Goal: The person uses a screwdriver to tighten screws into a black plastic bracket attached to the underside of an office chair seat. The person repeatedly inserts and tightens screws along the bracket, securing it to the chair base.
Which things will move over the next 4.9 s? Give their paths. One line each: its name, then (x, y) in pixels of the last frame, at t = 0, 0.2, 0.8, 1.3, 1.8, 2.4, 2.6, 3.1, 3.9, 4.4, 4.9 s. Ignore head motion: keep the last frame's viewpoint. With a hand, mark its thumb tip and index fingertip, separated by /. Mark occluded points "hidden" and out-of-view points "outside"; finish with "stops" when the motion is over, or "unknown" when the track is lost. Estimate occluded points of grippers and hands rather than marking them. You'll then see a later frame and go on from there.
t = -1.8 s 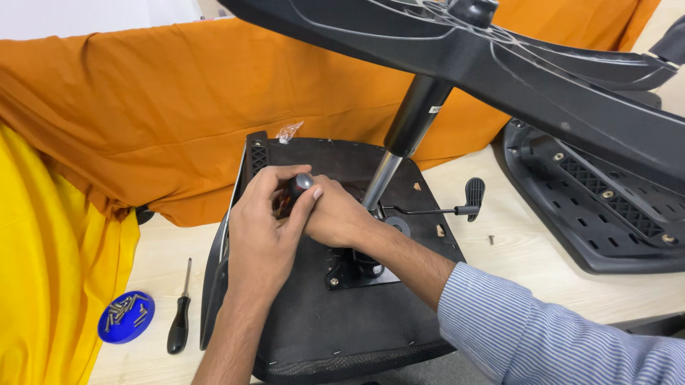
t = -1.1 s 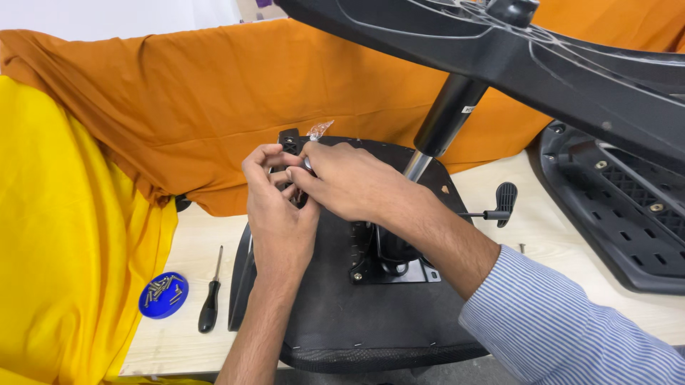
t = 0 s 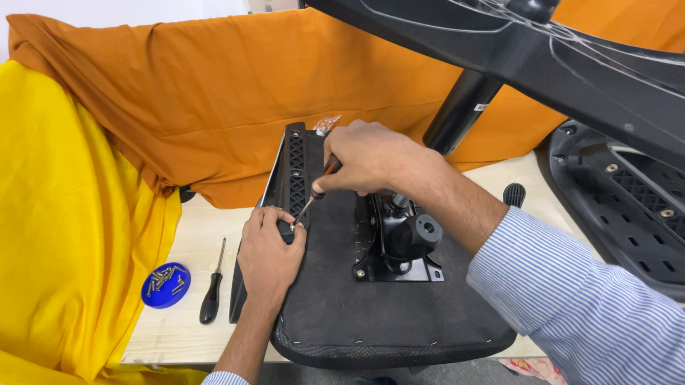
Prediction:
red and black screwdriver with silver cap: (324, 180) (320, 184) (306, 182) (317, 191) (318, 185) (307, 177) (308, 176) (316, 188) (310, 193) (314, 183) (313, 169)
left hand: (299, 227)/(287, 222) (298, 227)/(288, 223) (303, 228)/(289, 214) (306, 220)/(309, 214) (298, 227)/(291, 220) (302, 227)/(290, 220) (302, 225)/(290, 219) (301, 225)/(289, 220) (301, 228)/(288, 223) (301, 227)/(284, 210) (327, 162)/(323, 140)
right hand: (323, 185)/(338, 179) (310, 171)/(329, 180) (308, 190)/(301, 183) (330, 199)/(307, 199) (314, 177)/(329, 172) (311, 187)/(296, 176) (314, 185)/(293, 180) (310, 174)/(311, 175) (308, 176)/(319, 183) (316, 191)/(311, 176) (313, 181)/(313, 164)

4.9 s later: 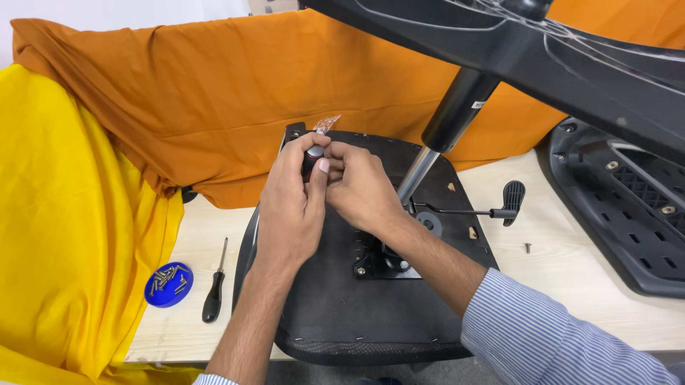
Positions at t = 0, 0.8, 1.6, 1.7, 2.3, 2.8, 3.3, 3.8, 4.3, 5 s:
red and black screwdriver with silver cap: (310, 168) (312, 171) (318, 183) (316, 181) (327, 183) (322, 188) (294, 182) (297, 178) (313, 179) (310, 180)
left hand: (324, 161)/(321, 139) (332, 160)/(310, 147) (333, 174)/(335, 176) (338, 175)/(333, 173) (348, 187)/(329, 149) (316, 227)/(314, 217) (305, 219)/(289, 220) (302, 226)/(293, 217) stops
right hand: (311, 180)/(311, 164) (295, 215)/(301, 206) (299, 208)/(302, 196) (299, 216)/(301, 204) (323, 154)/(332, 145) (317, 168)/(317, 167) (286, 177)/(275, 175) (301, 178)/(293, 177) (311, 173)/(316, 165) (313, 182)/(309, 176)

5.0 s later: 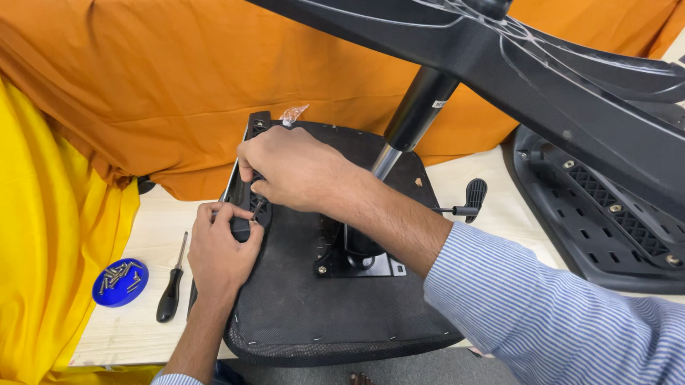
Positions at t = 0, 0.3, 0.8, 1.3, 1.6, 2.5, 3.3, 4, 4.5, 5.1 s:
red and black screwdriver with silver cap: (258, 180) (260, 174) (267, 167) (279, 180) (260, 178) (259, 177) (256, 178) (264, 186) (261, 176) (255, 180)
right hand: (262, 183)/(258, 175) (260, 184)/(252, 177) (264, 179)/(257, 165) (272, 154)/(280, 163) (255, 171)/(259, 166) (265, 185)/(248, 177) (260, 185)/(244, 171) (266, 190)/(263, 167) (272, 181)/(253, 174) (258, 189)/(243, 174)

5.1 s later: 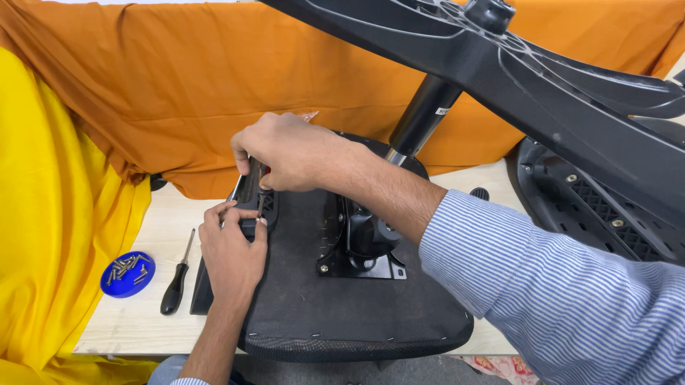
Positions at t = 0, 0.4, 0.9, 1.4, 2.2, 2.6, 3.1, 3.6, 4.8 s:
red and black screwdriver with silver cap: (264, 174) (267, 176) (269, 174) (266, 162) (278, 149) (269, 163) (260, 169) (259, 169) (265, 172)
left hand: (262, 223)/(254, 220) (263, 221)/(252, 218) (262, 219)/(250, 219) (262, 220)/(252, 205) (246, 173)/(240, 153) (288, 151)/(279, 130) (278, 155)/(262, 149) (255, 215)/(259, 208) (259, 223)/(256, 209)
right hand: (266, 182)/(254, 168) (275, 175)/(264, 172) (268, 173)/(272, 151) (266, 177)/(251, 140) (268, 162)/(277, 123) (280, 162)/(275, 125) (255, 167)/(264, 148) (268, 164)/(254, 149) (269, 179)/(248, 152)

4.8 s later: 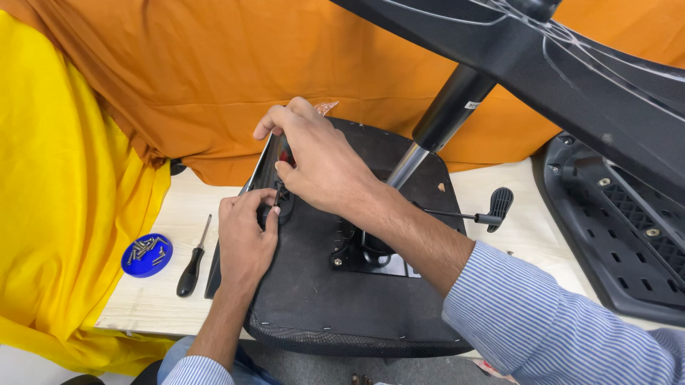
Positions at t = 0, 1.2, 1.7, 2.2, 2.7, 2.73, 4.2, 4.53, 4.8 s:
left hand: (275, 210)/(273, 196) (277, 209)/(267, 184) (286, 214)/(267, 201) (275, 212)/(270, 203) (276, 211)/(265, 204) (276, 211)/(265, 204) (280, 194)/(278, 182) (281, 195)/(275, 191) (280, 196)/(270, 197)
right hand: (288, 166)/(268, 137) (289, 165)/(304, 146) (300, 167)/(272, 154) (304, 161)/(269, 151) (295, 171)/(280, 149) (299, 171)/(276, 151) (310, 182)/(315, 150) (270, 168)/(278, 152) (271, 169)/(271, 154)

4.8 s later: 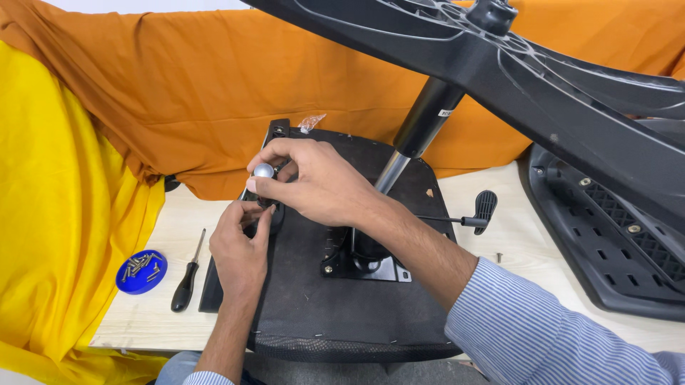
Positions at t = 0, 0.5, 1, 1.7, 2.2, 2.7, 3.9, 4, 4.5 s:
red and black screwdriver with silver cap: (264, 185) (276, 185) (283, 183) (299, 165) (300, 167) (281, 171) (288, 179) stops
left hand: (269, 209)/(259, 211) (268, 218)/(261, 212) (271, 219)/(265, 210) (274, 166)/(272, 146) (320, 160)/(313, 144) (302, 167)/(275, 153) (275, 223)/(265, 218) stops
right hand: (256, 184)/(257, 170) (280, 182)/(249, 167) (280, 175)/(288, 166) (301, 179)/(291, 136) (354, 146)/(349, 132) (281, 148)/(297, 170) (307, 185)/(286, 188) (310, 187)/(286, 192) (287, 170)/(295, 154)

